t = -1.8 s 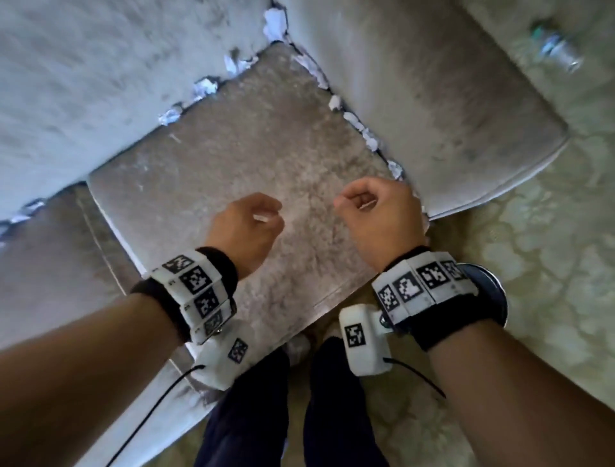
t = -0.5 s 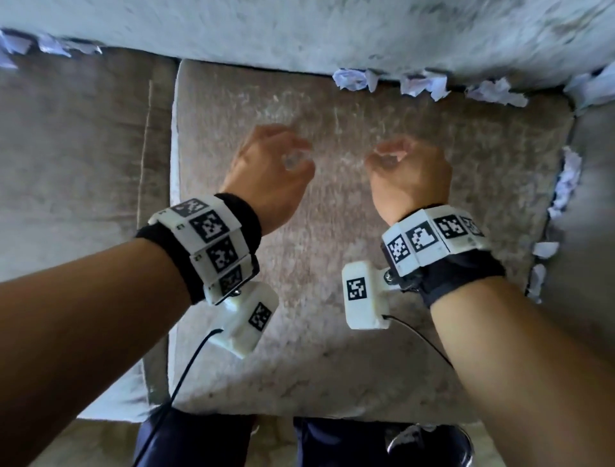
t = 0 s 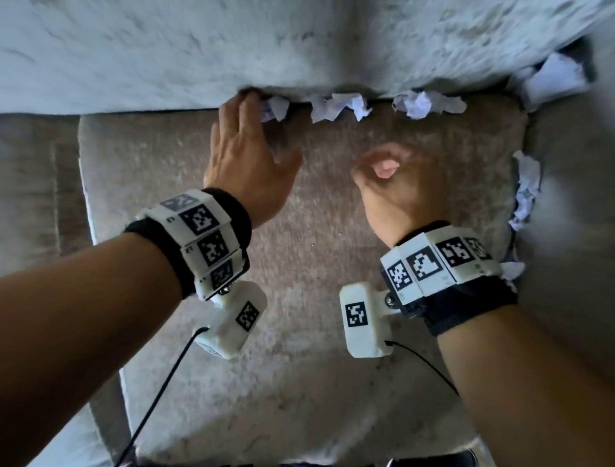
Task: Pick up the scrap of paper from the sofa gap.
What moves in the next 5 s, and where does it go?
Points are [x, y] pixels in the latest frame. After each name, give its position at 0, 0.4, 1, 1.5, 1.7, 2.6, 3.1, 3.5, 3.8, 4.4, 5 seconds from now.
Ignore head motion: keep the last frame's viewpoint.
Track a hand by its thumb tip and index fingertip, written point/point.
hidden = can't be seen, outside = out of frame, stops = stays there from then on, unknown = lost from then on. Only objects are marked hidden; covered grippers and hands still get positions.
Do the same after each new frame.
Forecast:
crumpled white paper scrap: [274, 109] [285, 133] [228, 177] [283, 187] hidden hidden hidden hidden hidden hidden hidden
crumpled white paper scrap: [340, 107] [340, 107] [334, 110] [411, 174] [471, 189] [542, 200] [532, 182] [558, 132] [559, 112] hidden hidden
crumpled white paper scrap: [429, 103] [429, 103] [429, 103] [429, 103] [429, 103] [444, 109] [392, 177] [389, 173] [355, 177] [368, 193] [479, 217]
large crumpled white paper scrap: [553, 79] [553, 79] [553, 79] [553, 79] [553, 79] [553, 79] [553, 79] [553, 79] [546, 81] [542, 146] [522, 286]
left hand: [299, 146]/[266, 103] [292, 135]/[288, 134] [238, 162]/[244, 208] [281, 190]/[297, 148] [343, 191]/[358, 128] [463, 136]/[432, 151] [398, 179]/[403, 161] [382, 168]/[392, 191] [389, 154]/[370, 200] [389, 190]/[397, 199] [515, 218]/[509, 203]
right hand: [361, 160]/[358, 163] [354, 151]/[365, 134] [311, 105]/[329, 117] [391, 166]/[393, 204] [469, 176]/[445, 189] [522, 181]/[505, 186] [492, 163]/[511, 170] [520, 120]/[568, 92] [515, 98]/[550, 71] [556, 124]/[546, 162] [515, 287]/[527, 286]

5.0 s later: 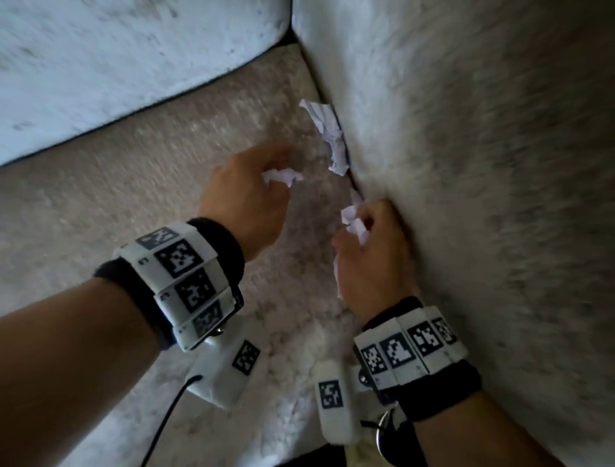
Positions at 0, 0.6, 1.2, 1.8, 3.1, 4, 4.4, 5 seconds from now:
large crumpled white paper scrap: [354, 225] [362, 248] [365, 253] [369, 255] hidden [388, 299] [393, 318] [397, 317]
long white paper scrap: [327, 135] [323, 123] [326, 125] [309, 151] [222, 269] [312, 287] hidden hidden
left hand: [292, 166]/[301, 154] [356, 142]/[352, 165] [360, 150]/[355, 172] [326, 171]/[319, 197] [198, 291]/[223, 298] [317, 273]/[316, 304] [373, 286]/[390, 247] [382, 290]/[385, 273]
right hand: [345, 228]/[349, 224] [351, 247]/[351, 214] [355, 258]/[352, 221] [363, 264]/[356, 232] [338, 214]/[341, 216] [384, 300]/[383, 296] [389, 312]/[395, 289] [388, 306]/[391, 285]

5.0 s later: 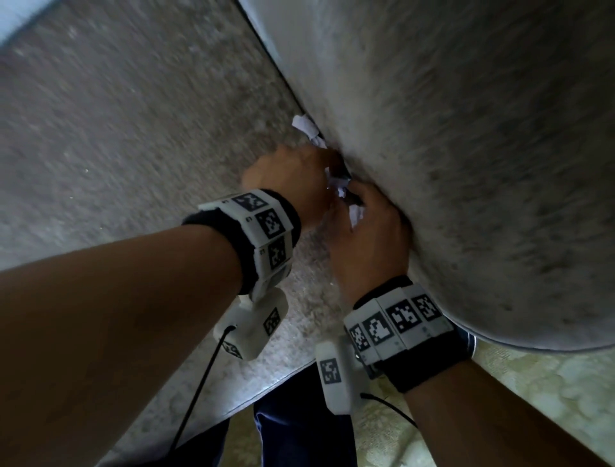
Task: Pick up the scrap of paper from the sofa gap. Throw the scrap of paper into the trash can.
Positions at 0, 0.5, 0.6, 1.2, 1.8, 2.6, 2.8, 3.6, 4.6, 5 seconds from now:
large crumpled white paper scrap: [356, 215] [359, 207] [365, 212] [388, 258] [374, 248] [355, 234] [346, 233] [257, 268] [435, 437] [499, 420]
long white paper scrap: hidden hidden hidden [292, 299] [270, 302] [298, 210] [294, 209] [154, 299] [370, 437] [450, 434]
narrow white paper scrap: [307, 127] [307, 127] [307, 127] [307, 127] [307, 127] [312, 134] [310, 154] [161, 230] [375, 371] [455, 379]
twisted white paper scrap: [336, 181] [323, 189] [313, 195] [282, 243] [261, 242] [295, 151] hidden hidden hidden hidden
small crumpled white paper scrap: hidden hidden hidden [366, 231] [368, 228] [339, 215] [328, 215] [237, 252] [420, 418] [493, 410]
left hand: [333, 188]/[337, 172] [318, 188]/[298, 205] [315, 195]/[285, 215] [294, 256]/[281, 269] [278, 252]/[266, 269] [315, 160]/[312, 108] [319, 166]/[319, 150] [172, 238]/[150, 274] [399, 391]/[375, 412] [481, 396]/[462, 413]
right hand: [337, 199]/[340, 179] [336, 191]/[333, 193] [343, 195]/[338, 197] [374, 242]/[372, 230] [374, 230]/[368, 256] [332, 218]/[342, 244] [324, 221]/[338, 248] [239, 246]/[243, 286] [417, 417]/[427, 420] [489, 409]/[498, 407]

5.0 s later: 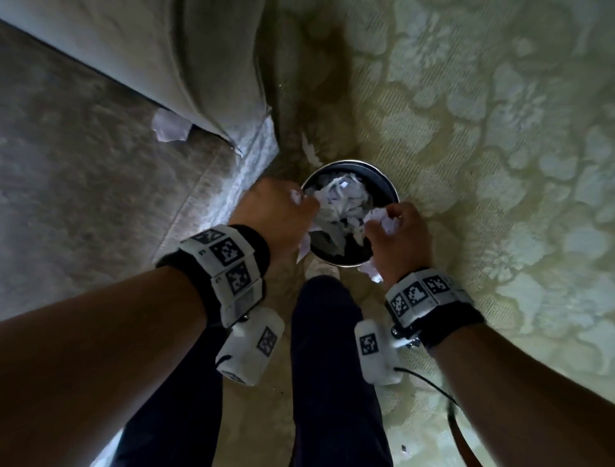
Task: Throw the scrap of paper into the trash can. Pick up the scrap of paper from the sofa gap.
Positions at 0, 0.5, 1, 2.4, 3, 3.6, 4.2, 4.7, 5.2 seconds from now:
long white paper scrap: [304, 247] [332, 242] hidden hidden hidden hidden hidden hidden hidden
narrow white paper scrap: [296, 196] [329, 202] hidden hidden hidden hidden hidden hidden hidden
left hand: [314, 192]/[304, 220] [347, 204]/[333, 222] [374, 200]/[345, 191] [83, 212]/[106, 227] [260, 198]/[262, 215] [212, 215]/[212, 235] outside outside outside
right hand: [368, 217]/[381, 212] [358, 219]/[371, 210] [369, 194]/[372, 189] [165, 140]/[176, 158] [342, 207]/[343, 217] [276, 187]/[282, 199] outside outside outside

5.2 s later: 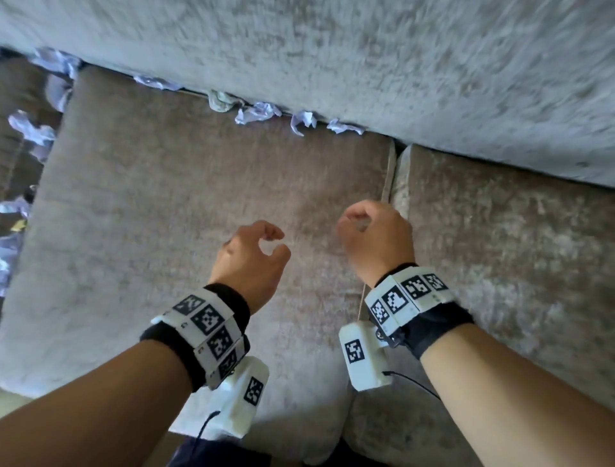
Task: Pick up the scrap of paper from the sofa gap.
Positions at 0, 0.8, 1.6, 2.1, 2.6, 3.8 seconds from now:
thin white paper scrap: [344, 127] [334, 125] [366, 150] [320, 161] hidden hidden
curled white paper scrap: [303, 121] [303, 121] [318, 125] [263, 141] [183, 145] hidden
crumpled white paper scrap: [258, 113] [258, 113] [258, 113] [258, 113] [258, 115] [285, 144]
left hand: [284, 241]/[286, 233] [291, 164]/[291, 153] [340, 140]/[332, 132] [265, 127]/[257, 128] [170, 130]/[183, 128] [226, 111]/[207, 91]
right hand: [345, 214]/[342, 212] [312, 151]/[325, 128] [353, 153]/[355, 154] [313, 131]/[320, 128] [240, 122]/[253, 100] [272, 143]/[276, 138]

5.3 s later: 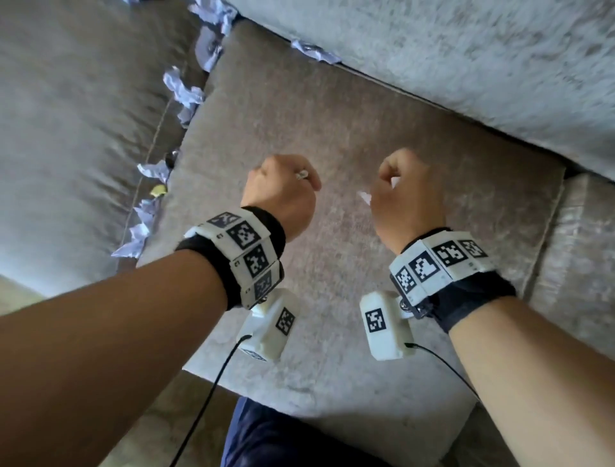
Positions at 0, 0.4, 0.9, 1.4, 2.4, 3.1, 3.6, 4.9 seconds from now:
crumpled white paper scrap: [367, 197] [285, 226] [184, 232] [166, 255] hidden hidden hidden hidden
crumpled grey-green paper scrap: [303, 174] [213, 223] hidden hidden hidden hidden hidden hidden
small crumpled white paper scrap: hidden [82, 309] [70, 318] [60, 326] [4, 310] [2, 287] [29, 271] [58, 267]
long crumpled white paper scrap: [133, 242] [133, 242] [133, 242] [133, 242] [133, 242] [142, 238] [123, 238] [148, 269]
left hand: [292, 176]/[320, 187] [204, 234]/[230, 242] [125, 270]/[134, 278] [112, 298]/[113, 287] [69, 280]/[85, 272] [76, 264]/[94, 265] [113, 239]/[110, 246] [129, 243]/[122, 260]
right hand: [383, 180]/[377, 179] [278, 215]/[272, 205] [149, 239]/[165, 249] [137, 266]/[146, 267] [120, 257]/[125, 228] [138, 234]/[154, 224] [134, 230]/[146, 253] [179, 216]/[178, 215]

